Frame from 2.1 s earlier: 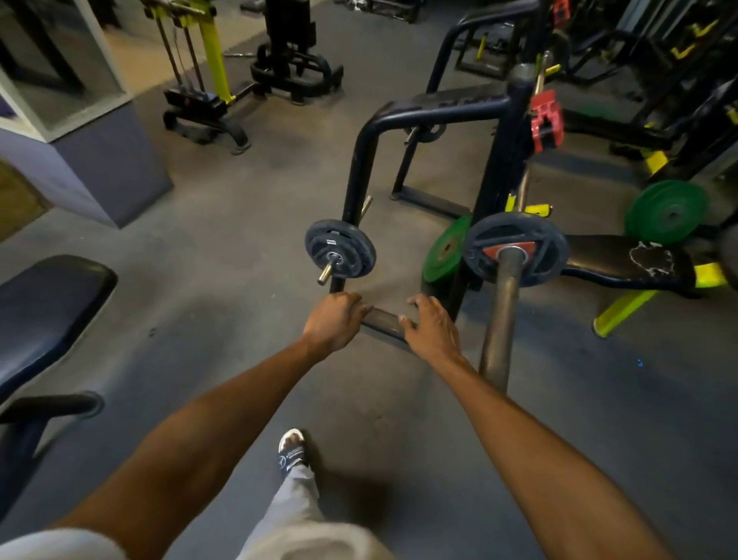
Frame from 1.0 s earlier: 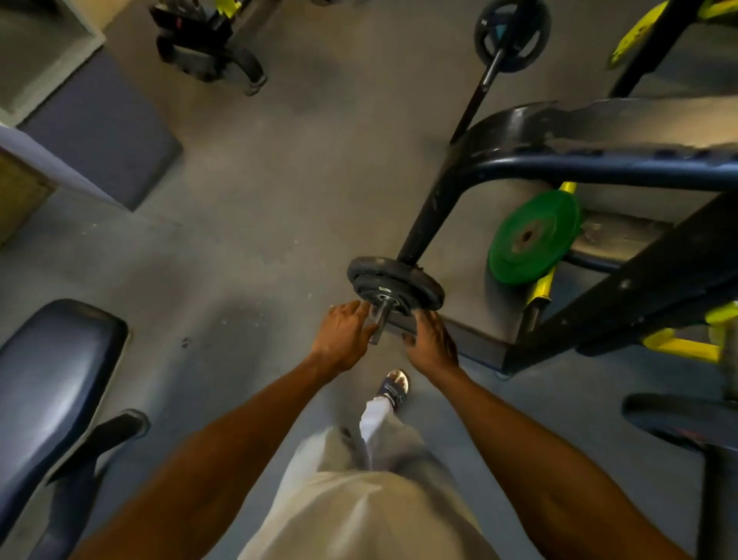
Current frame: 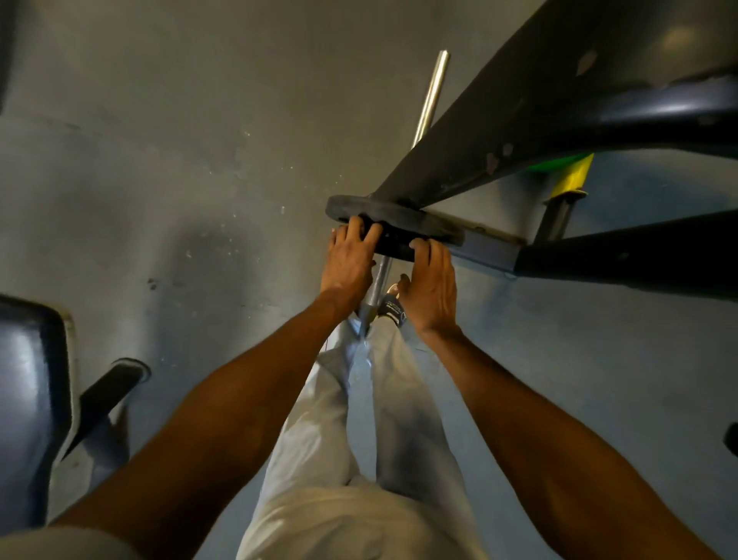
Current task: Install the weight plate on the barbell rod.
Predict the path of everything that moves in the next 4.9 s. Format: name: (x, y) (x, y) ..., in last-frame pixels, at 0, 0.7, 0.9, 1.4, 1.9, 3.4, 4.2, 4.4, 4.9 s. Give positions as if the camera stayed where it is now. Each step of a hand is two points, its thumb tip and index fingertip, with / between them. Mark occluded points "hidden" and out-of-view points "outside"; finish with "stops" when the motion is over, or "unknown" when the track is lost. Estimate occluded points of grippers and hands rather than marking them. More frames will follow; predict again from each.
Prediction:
small black weight plate: (390, 241) (378, 310) (371, 338) (372, 385) (383, 465) outside outside outside outside
left hand: (369, 270)/(376, 228) (348, 321)/(354, 294) (340, 352)/(344, 321) (337, 423)/(340, 387) (354, 529)/(356, 503) outside outside outside outside
right hand: (402, 278)/(415, 245) (384, 320)/(390, 309) (376, 351)/(384, 327) (381, 431)/(386, 418) (397, 553)/(407, 553) outside outside outside outside

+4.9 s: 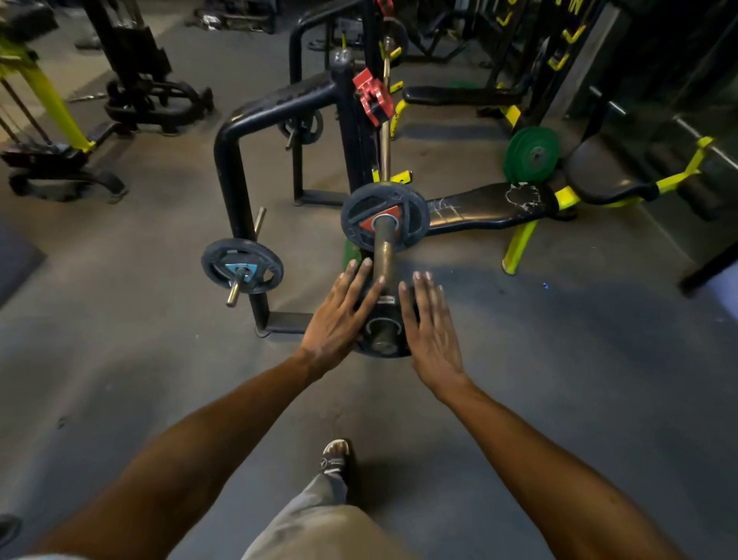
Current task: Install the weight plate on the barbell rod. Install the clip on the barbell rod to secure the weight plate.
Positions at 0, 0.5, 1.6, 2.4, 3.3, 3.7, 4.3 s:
small black weight plate: (385, 329) (384, 260) (384, 224) stops
red barbell clip: (372, 97) (372, 97) (372, 97) (372, 97) (386, 91) (377, 165) (365, 279)
left hand: (363, 336)/(376, 275) (365, 267)/(376, 218) (368, 240)/(381, 185) (358, 139)/(348, 130) (356, 138)/(349, 129) (373, 164)/(372, 158) (356, 277)/(349, 291)
right hand: (413, 336)/(411, 283) (408, 274)/(405, 221) (406, 236)/(404, 187) (368, 116)/(381, 89) (381, 105)/(391, 102) (381, 162)/(380, 151) (378, 275)/(382, 274)

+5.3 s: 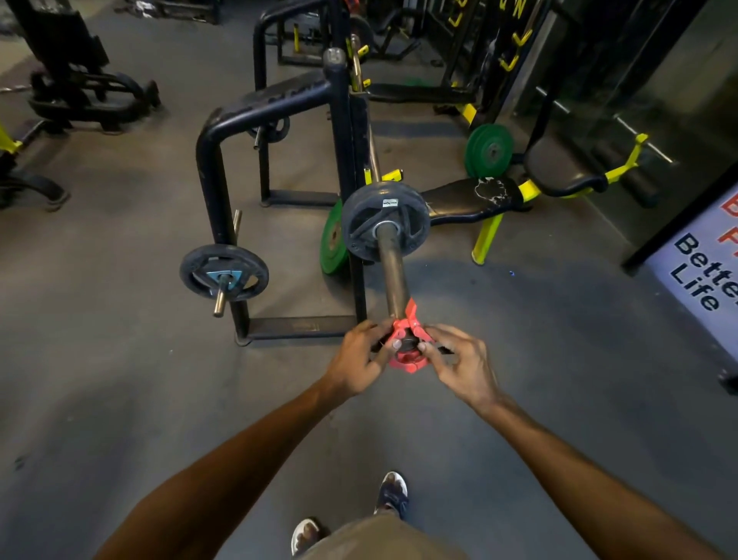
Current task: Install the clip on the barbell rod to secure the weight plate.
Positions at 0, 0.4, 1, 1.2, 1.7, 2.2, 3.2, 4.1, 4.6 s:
red barbell clip: (407, 342) (408, 347) (408, 333) (405, 322) (401, 276) (392, 228) (390, 221) (394, 228) (393, 229)
left hand: (398, 337)/(400, 320) (397, 356)/(396, 323) (393, 347)/(401, 314) (386, 343)/(393, 314) (389, 291)/(393, 267) (383, 235)/(389, 234) (384, 252)/(382, 222) (392, 254)/(390, 228) (394, 254)/(392, 225)
right hand: (425, 343)/(420, 329) (426, 360)/(425, 343) (426, 346)/(420, 331) (422, 338)/(418, 319) (418, 295)/(412, 274) (411, 244)/(403, 234) (404, 244)/(404, 216) (417, 254)/(415, 243) (415, 244)/(415, 229)

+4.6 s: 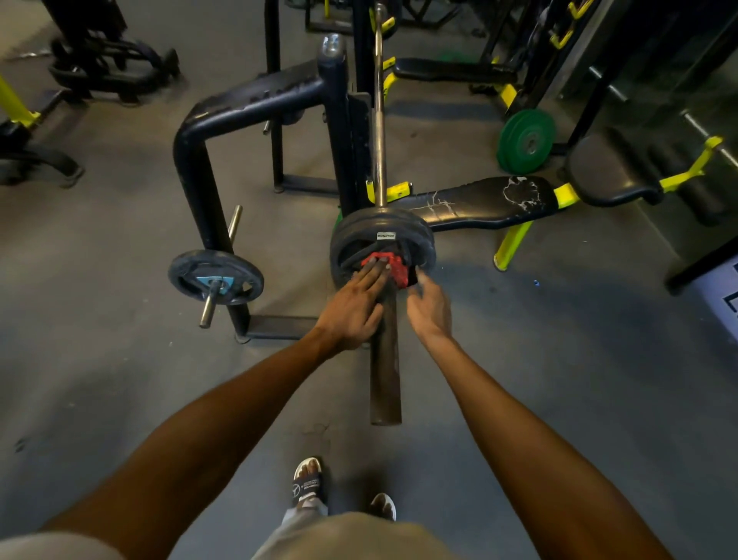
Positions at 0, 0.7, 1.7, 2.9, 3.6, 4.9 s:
left hand: (384, 303)/(385, 265) (241, 363)/(229, 343) (17, 305)/(16, 308) (66, 92)/(68, 98) (152, 31)/(153, 38) outside/(314, 4)
right hand: (412, 289)/(415, 267) (274, 326)/(271, 300) (70, 299)/(82, 288) (96, 101)/(112, 102) (176, 46)/(188, 50) (318, 14)/(327, 21)

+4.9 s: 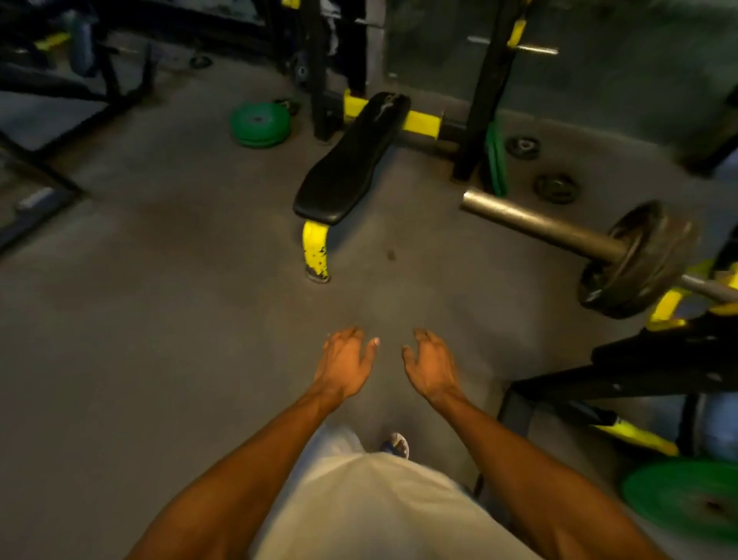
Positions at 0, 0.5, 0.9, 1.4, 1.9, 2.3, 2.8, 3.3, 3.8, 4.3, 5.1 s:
red barbell clip: hidden outside outside outside outside outside (561, 187) (467, 172) (439, 178) (462, 185) (551, 209)
left hand: (375, 341)/(362, 341) (478, 276)/(473, 275) (580, 263)/(602, 262) outside outside outside (576, 177)/(593, 182) (476, 157)/(493, 168) (440, 173)/(467, 172) (448, 177)/(484, 184) (531, 206)/(573, 206)
right hand: (408, 349)/(419, 335) (495, 300)/(517, 300) (589, 293)/(624, 300) outside outside outside (567, 183)/(601, 173) (471, 170)/(488, 176) (426, 172)/(457, 177) (446, 184)/(479, 185) (532, 220)/(552, 207)

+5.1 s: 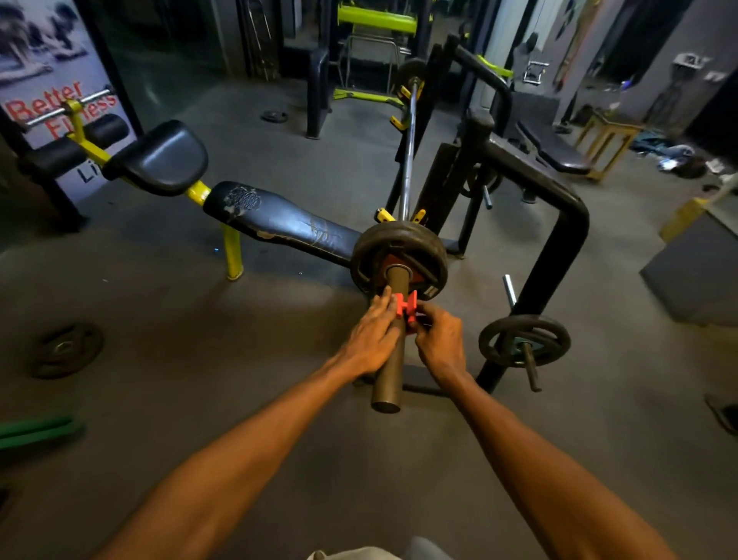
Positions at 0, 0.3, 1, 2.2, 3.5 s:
red barbell clip: (405, 308) (404, 284) (401, 269) (402, 277) (404, 271)
left hand: (396, 327)/(395, 292) (401, 297)/(397, 267) (404, 302)/(397, 265) (417, 301)/(414, 270) (415, 307)/(390, 290)
right hand: (417, 325)/(406, 308) (416, 300)/(410, 289) (424, 301)/(417, 264) (408, 311)/(401, 304) (415, 270)/(414, 274)

